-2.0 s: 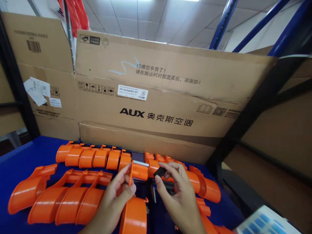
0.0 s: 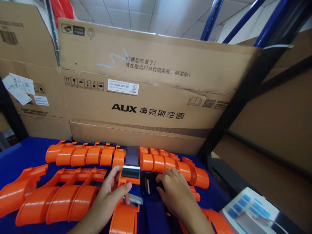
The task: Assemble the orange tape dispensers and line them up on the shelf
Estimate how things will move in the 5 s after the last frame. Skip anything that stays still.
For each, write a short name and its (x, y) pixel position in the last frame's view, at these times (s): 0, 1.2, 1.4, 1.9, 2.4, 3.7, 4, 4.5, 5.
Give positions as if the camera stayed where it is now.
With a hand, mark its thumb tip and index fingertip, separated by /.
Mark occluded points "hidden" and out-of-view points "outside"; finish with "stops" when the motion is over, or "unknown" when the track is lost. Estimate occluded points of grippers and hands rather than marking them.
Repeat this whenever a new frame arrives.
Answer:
small blue plastic guard: hidden hidden hidden hidden hidden (150, 170) (147, 175) (141, 181) (138, 182)
right hand: (161, 184)/(157, 181) (168, 189)/(159, 186) (174, 202)/(161, 189) (174, 203)/(163, 197) (170, 203)/(168, 199) (153, 171)/(151, 161) (149, 174)/(146, 168) (143, 184)/(143, 189) (140, 184)/(142, 191)

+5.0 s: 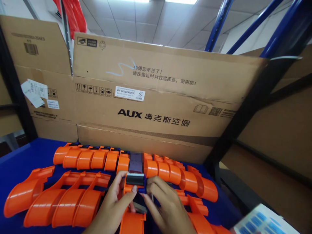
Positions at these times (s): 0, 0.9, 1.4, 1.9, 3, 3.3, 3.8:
orange tape dispenser body: (133, 215) (135, 226) (127, 222) (137, 225) (148, 211) stops
small blue plastic guard: (143, 189) (139, 202) (119, 178) (126, 186) (128, 188) stops
large blue plastic cover: hidden hidden (162, 229) (161, 219) (150, 187) stops
left hand: (138, 183)/(136, 177) (145, 205)/(148, 183) (123, 175)/(138, 180) (130, 187)/(137, 178) (131, 188)/(129, 170) (133, 188)/(129, 170) (133, 191)/(129, 169)
right hand: (145, 192)/(147, 199) (147, 190)/(146, 186) (163, 207)/(161, 203) (167, 197)/(163, 201) (151, 191)/(150, 181) (149, 193)/(147, 181) (150, 193)/(147, 180)

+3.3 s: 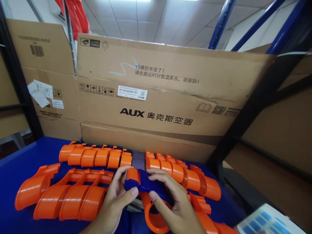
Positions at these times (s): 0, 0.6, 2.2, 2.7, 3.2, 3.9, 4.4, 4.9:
orange tape dispenser body: (152, 205) (152, 204) (150, 183) (126, 178) (44, 141) (51, 153) stops
orange tape dispenser body: (35, 187) (35, 187) (35, 187) (35, 187) (35, 187) (50, 181) (63, 175) (162, 211)
large blue plastic cover: (154, 184) (154, 183) (157, 167) (146, 162) hidden hidden hidden hidden
left hand: (136, 185)/(132, 168) (136, 187)/(131, 166) (142, 230)/(138, 170) (123, 189)/(129, 163) (46, 148)/(53, 133) unknown
right hand: (151, 190)/(150, 178) (153, 190)/(150, 177) (161, 180)/(161, 164) (164, 177)/(154, 167) (171, 177)/(160, 167) (184, 173)/(165, 170) (170, 173)/(159, 173) (167, 168)/(161, 164)

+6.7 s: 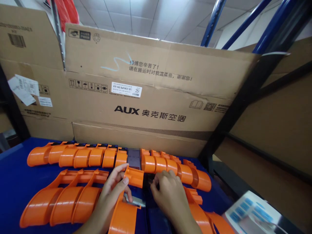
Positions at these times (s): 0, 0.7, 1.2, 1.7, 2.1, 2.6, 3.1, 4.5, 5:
orange tape dispenser body: (125, 208) (128, 206) (127, 205) (126, 204) (129, 205) (128, 203) (128, 200) (135, 206) (129, 208)
serrated metal blade: hidden (153, 182) (148, 173) (150, 171) (147, 171) (141, 166) (131, 163) (136, 168) (134, 168)
left hand: (128, 174)/(128, 164) (130, 175)/(131, 165) (129, 175)/(130, 166) (127, 174)/(129, 162) (130, 176)/(131, 163) (128, 173)/(123, 159) (127, 170)/(123, 157) (136, 182)/(133, 165) (132, 179)/(130, 164)
right hand: (157, 179)/(157, 185) (154, 169)/(153, 174) (150, 174)/(150, 165) (153, 173)/(151, 165) (150, 174)/(148, 168) (150, 175)/(145, 166) (147, 177)/(142, 176) (149, 180)/(142, 167) (157, 172)/(152, 166)

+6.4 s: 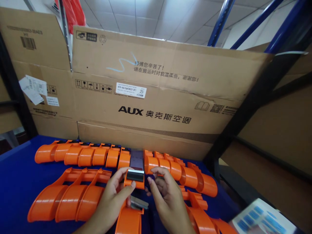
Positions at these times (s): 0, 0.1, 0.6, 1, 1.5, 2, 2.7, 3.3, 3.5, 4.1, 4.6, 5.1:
orange tape dispenser body: (130, 210) (130, 209) (131, 209) (132, 211) (134, 218) (134, 219) (128, 216) (148, 215) (146, 209) (149, 203) (150, 202) (137, 196)
serrated metal blade: (136, 171) (135, 170) (135, 170) (136, 172) hidden hidden hidden hidden hidden hidden hidden (120, 187)
black plastic insert: (136, 176) (135, 176) (135, 176) (136, 178) (142, 190) hidden hidden hidden hidden hidden hidden hidden
small blue plastic guard: (150, 181) (150, 181) (145, 186) (143, 188) (151, 201) (142, 196) (124, 181) (138, 189) (131, 180) (129, 180) (131, 184) hidden
large blue plastic cover: hidden hidden hidden hidden hidden hidden hidden (153, 189) (148, 177) (152, 180) (152, 181) (152, 197)
left hand: (136, 181)/(135, 171) (136, 180)/(134, 170) (136, 181)/(134, 169) (137, 181)/(135, 170) (145, 200)/(144, 171) (141, 197)/(143, 173) (123, 181)/(134, 166) (137, 193)/(139, 171) (132, 184)/(134, 167) (130, 182)/(127, 164) (132, 186)/(127, 162) (132, 199)/(130, 167)
right hand: (149, 178)/(150, 173) (150, 178)/(151, 174) (147, 189)/(148, 195) (144, 189)/(148, 195) (153, 184)/(147, 170) (150, 181)/(146, 178) (147, 216)/(147, 209) (155, 175)/(155, 180) (157, 180)/(151, 170) (153, 183)/(151, 171) (152, 185)/(150, 173) (143, 207)/(149, 174)

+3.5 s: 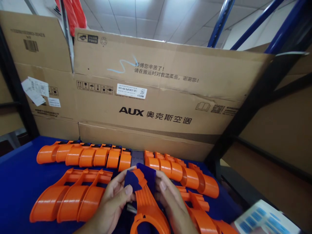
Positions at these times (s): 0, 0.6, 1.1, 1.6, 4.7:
orange tape dispenser body: (147, 209) (150, 203) (151, 202) (138, 196) hidden
large blue plastic cover: (149, 177) (153, 180) (153, 182) (153, 198) hidden
left hand: (133, 185)/(135, 168) (131, 182)/(128, 164) (133, 187)/(128, 163) (133, 200)/(131, 167) unknown
right hand: (158, 181)/(152, 170) (154, 183)/(152, 172) (153, 186)/(151, 173) (144, 207)/(150, 175) (158, 175)/(153, 157)

